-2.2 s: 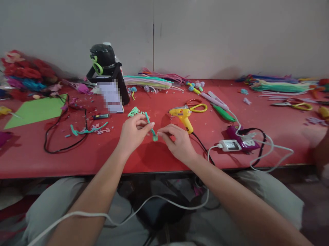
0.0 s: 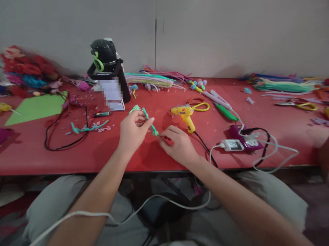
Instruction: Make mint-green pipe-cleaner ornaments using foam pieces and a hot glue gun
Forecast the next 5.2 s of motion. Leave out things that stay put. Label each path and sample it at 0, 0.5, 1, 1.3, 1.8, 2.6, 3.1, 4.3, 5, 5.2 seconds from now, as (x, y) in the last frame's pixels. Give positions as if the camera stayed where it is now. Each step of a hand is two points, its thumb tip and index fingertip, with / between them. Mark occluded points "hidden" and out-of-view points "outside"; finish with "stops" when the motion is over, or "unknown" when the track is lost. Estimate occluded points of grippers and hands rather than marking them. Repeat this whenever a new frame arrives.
left hand: (154, 119)/(147, 119) (154, 116)/(147, 117) (156, 119)/(150, 117) (155, 119)/(151, 117) (155, 120)/(150, 119) (156, 123)/(149, 123) (156, 123)/(149, 124) (160, 122)/(153, 122) (149, 120)/(145, 120) (146, 122)/(143, 120)
right hand: (161, 137)/(160, 140) (161, 128)/(161, 129) (161, 129)/(161, 129) (159, 131)/(162, 130) (162, 136)/(161, 136) (164, 135)/(160, 137) (164, 138)/(162, 141) (161, 130)/(164, 130) (179, 124)/(191, 126) (173, 124)/(183, 129)

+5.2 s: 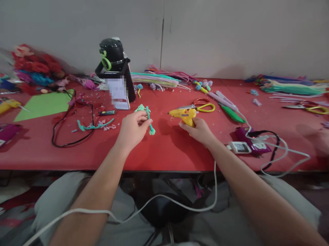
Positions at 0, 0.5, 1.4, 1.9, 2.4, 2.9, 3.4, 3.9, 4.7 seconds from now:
mint-green pipe-cleaner ornament: (150, 122) (145, 122) (146, 122) (145, 121) (135, 114) (134, 117) (134, 118) (146, 124) (160, 134)
yellow hot glue gun: (185, 115) (175, 129) (174, 129) (175, 129) (185, 112) stops
small mint-green foam piece: hidden hidden hidden hidden hidden hidden (147, 110) (152, 117) (163, 129)
left hand: (152, 120)/(149, 118) (147, 119)/(144, 115) (146, 119)/(144, 115) (145, 118)/(143, 115) (136, 113)/(132, 110) (135, 115)/(132, 113) (136, 117)/(134, 116) (148, 122)/(146, 121) (163, 130)/(162, 134)
right hand: (178, 123)/(187, 128) (170, 138)/(179, 144) (171, 139)/(179, 144) (170, 139)/(179, 144) (178, 121)/(187, 124) (162, 114)/(159, 114) (151, 111)/(149, 111) (155, 118)/(152, 120) (167, 129)/(165, 132)

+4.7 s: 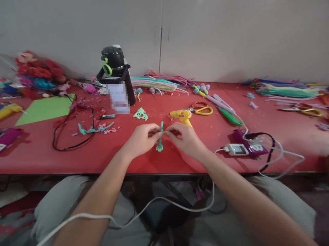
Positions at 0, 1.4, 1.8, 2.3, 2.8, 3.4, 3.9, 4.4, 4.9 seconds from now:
mint-green pipe-cleaner ornament: (160, 137) (155, 128) (155, 127) (155, 127) (153, 124) (156, 125) (156, 125) (153, 124) (149, 126)
small mint-green foam piece: (163, 133) (162, 138) (161, 139) (160, 139) hidden hidden hidden hidden hidden
left hand: (163, 133)/(162, 137) (157, 125)/(155, 128) (157, 124)/(154, 127) (156, 124)/(154, 126) (155, 121)/(152, 124) (157, 120)/(153, 124) (158, 121)/(154, 125) (153, 121)/(151, 123) (149, 123)/(147, 125)
right hand: (167, 133)/(165, 135) (165, 138)/(162, 141) (164, 139)/(161, 143) (164, 140)/(160, 143) (168, 136)/(164, 138) (168, 137)/(164, 138) (168, 138)/(164, 140) (174, 135)/(185, 143) (177, 125)/(183, 129)

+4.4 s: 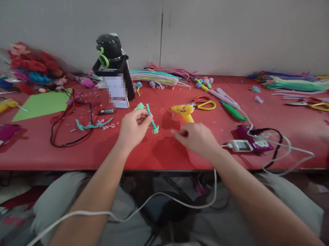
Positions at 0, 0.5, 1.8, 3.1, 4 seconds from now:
mint-green pipe-cleaner ornament: (152, 120) (148, 122) (144, 120) (140, 116) (145, 120)
yellow hot glue gun: (185, 111) (182, 113) (174, 128) (187, 114) (188, 111)
left hand: (153, 117)/(151, 119) (148, 118)/(147, 120) (143, 114)/(141, 117) (140, 111)/(137, 114) (144, 115)/(142, 118)
right hand: (175, 130)/(186, 139) (177, 120)/(184, 124) (167, 136)/(173, 142) (178, 122)/(186, 125) (157, 128)/(157, 130)

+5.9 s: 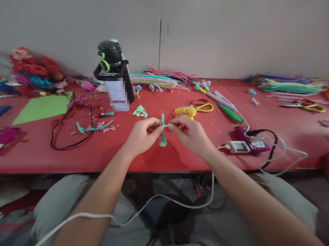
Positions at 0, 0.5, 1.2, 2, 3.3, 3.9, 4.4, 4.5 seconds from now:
mint-green pipe-cleaner ornament: (163, 131) (165, 132) (157, 124) (155, 123) (157, 121) (159, 123) stops
small mint-green foam piece: (166, 126) (166, 127) (163, 134) (160, 135) hidden hidden hidden hidden
left hand: (166, 127)/(162, 131) (167, 128)/(164, 132) (158, 119)/(156, 123) (156, 119)/(154, 123) (158, 117)/(156, 120) (161, 118)/(157, 121) stops
right hand: (169, 125)/(168, 128) (169, 126)/(170, 130) (168, 134)/(165, 137) (166, 137)/(160, 139) (165, 130)/(169, 133) (165, 132)/(172, 134) (163, 134)/(173, 135) (163, 135)/(173, 135)

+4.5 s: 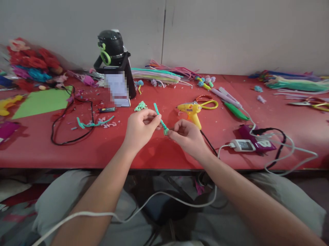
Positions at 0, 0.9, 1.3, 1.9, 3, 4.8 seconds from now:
mint-green pipe-cleaner ornament: (161, 120) (162, 121) (160, 119) (156, 118) (146, 117) (147, 117)
yellow hot glue gun: (191, 111) (191, 111) (191, 111) (191, 111) (181, 125) (177, 128)
left hand: (163, 116)/(159, 119) (164, 116)/(160, 119) (162, 115)/(160, 118) (157, 113)/(155, 116) (146, 114)/(146, 112) (145, 113)/(145, 111)
right hand: (166, 132)/(177, 132) (169, 129)/(177, 132) (166, 129)/(175, 132) (175, 123)/(180, 130) (172, 132)/(176, 141) (168, 134)/(173, 141)

